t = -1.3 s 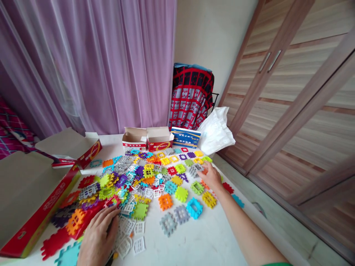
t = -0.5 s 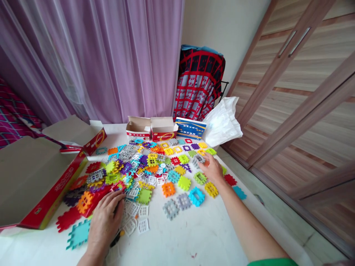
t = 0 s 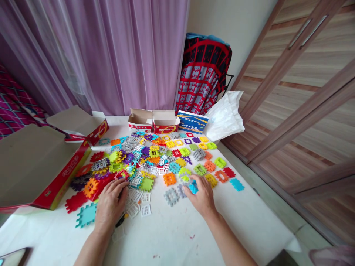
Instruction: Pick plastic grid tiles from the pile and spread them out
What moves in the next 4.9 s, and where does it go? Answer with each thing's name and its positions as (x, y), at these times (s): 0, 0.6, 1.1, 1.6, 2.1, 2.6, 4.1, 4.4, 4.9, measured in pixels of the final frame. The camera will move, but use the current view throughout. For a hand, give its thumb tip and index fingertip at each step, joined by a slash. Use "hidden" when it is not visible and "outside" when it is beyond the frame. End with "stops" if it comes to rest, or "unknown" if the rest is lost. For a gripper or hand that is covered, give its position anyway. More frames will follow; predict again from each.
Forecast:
gray square frame tile: (187, 183) (175, 196) (173, 197) (173, 196) (172, 196) (172, 196) hidden hidden hidden
gray four-hole grid tile: hidden hidden hidden hidden (165, 151) (166, 150) (173, 197) stops
right hand: (186, 184)/(189, 177) (176, 203)/(177, 193) (172, 203)/(175, 195) (173, 201)/(175, 194) (168, 154)/(167, 149) (165, 154)/(166, 148) (171, 204)/(175, 194) (171, 201)/(174, 193) (151, 157)/(153, 143)

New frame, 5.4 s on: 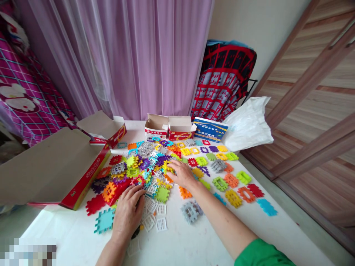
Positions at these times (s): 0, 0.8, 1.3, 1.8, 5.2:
yellow grid tile: (169, 167) (170, 165) (181, 194) (246, 173) (222, 154)
right hand: (168, 172)/(166, 167) (171, 170)/(169, 159) (187, 201)/(177, 185) (248, 181)/(246, 167) (225, 156)/(215, 150)

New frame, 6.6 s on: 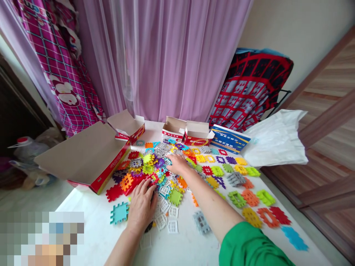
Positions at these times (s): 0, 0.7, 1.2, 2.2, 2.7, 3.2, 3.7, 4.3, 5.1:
teal grid tile: (168, 161) (174, 171) (175, 181) (183, 196) (208, 184) stops
left hand: (156, 193)/(157, 186) (156, 193)/(157, 186) (161, 194)/(163, 190) (173, 202)/(171, 200) (172, 201)/(171, 198) (173, 201)/(171, 199) (172, 200)/(170, 198) (145, 186)/(146, 183) (147, 189)/(148, 185)
right hand: (168, 167)/(165, 158) (181, 169)/(177, 169) (185, 182)/(178, 182) (186, 205)/(187, 191) (210, 191)/(212, 177) (210, 193)/(209, 179) (208, 190)/(208, 179) (165, 168)/(165, 162) (161, 157)/(160, 153)

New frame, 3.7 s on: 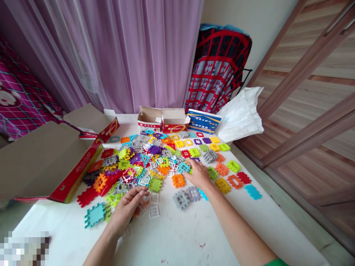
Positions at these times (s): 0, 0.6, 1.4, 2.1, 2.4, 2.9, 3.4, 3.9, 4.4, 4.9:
gray grid tile: hidden hidden (135, 147) (147, 168) (141, 182) (142, 183) (144, 185) (145, 182) (158, 174) (158, 196)
gray open-center tile: hidden hidden hidden (146, 169) (140, 184) (141, 186) (143, 188) (142, 186) (144, 181) (147, 196)
left hand: (146, 190)/(147, 189) (119, 184)/(121, 181) (123, 186)/(125, 181) (131, 186)/(131, 179) (136, 185)/(136, 180) (137, 186)/(138, 184) (139, 186)/(140, 184) (139, 188)/(140, 183) (140, 188)/(138, 181) (154, 191)/(152, 195)
right hand: (185, 172)/(186, 163) (142, 161)/(141, 155) (139, 150)/(137, 147) (147, 168)/(147, 169) (143, 183)/(140, 180) (147, 180)/(146, 176) (150, 183)/(146, 180) (150, 182)/(148, 179) (162, 176)/(162, 171) (158, 206)/(158, 185)

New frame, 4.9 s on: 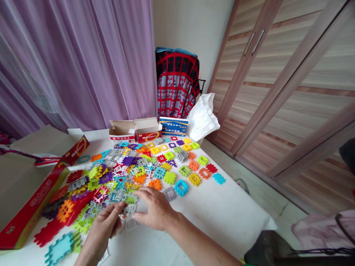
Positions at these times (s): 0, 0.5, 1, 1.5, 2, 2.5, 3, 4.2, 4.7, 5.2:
gray grid tile: (131, 206) (178, 183) (193, 179) (194, 179) (184, 155) (182, 156) (180, 159) (183, 157) stops
gray open-center tile: (120, 210) hidden hidden hidden hidden hidden hidden (116, 204) (116, 196) (117, 196)
left hand: (125, 202)/(127, 207) (112, 205)/(110, 200) (103, 214)/(102, 208) (103, 215)/(102, 209) (103, 215)/(103, 208) (103, 216)/(103, 209) (103, 215)/(104, 209) stops
right hand: (132, 216)/(131, 195) (179, 190)/(181, 179) (196, 183)/(199, 176) (196, 181)/(198, 173) (186, 156)/(190, 152) (185, 157)/(188, 153) (177, 160)/(176, 156) (118, 209)/(118, 200) (125, 200)/(126, 185) (121, 203)/(125, 187)

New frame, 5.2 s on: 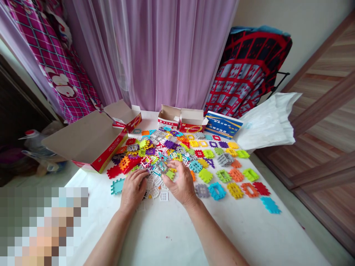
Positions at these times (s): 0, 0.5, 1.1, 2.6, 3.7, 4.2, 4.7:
gray open-center tile: (161, 168) (164, 168) (212, 169) (227, 156) (252, 204) stops
right hand: (164, 175)/(169, 163) (166, 174)/(171, 164) (211, 173)/(218, 167) (225, 157)/(231, 156) (251, 210)/(253, 203) (248, 209)/(252, 203) (249, 207)/(253, 202)

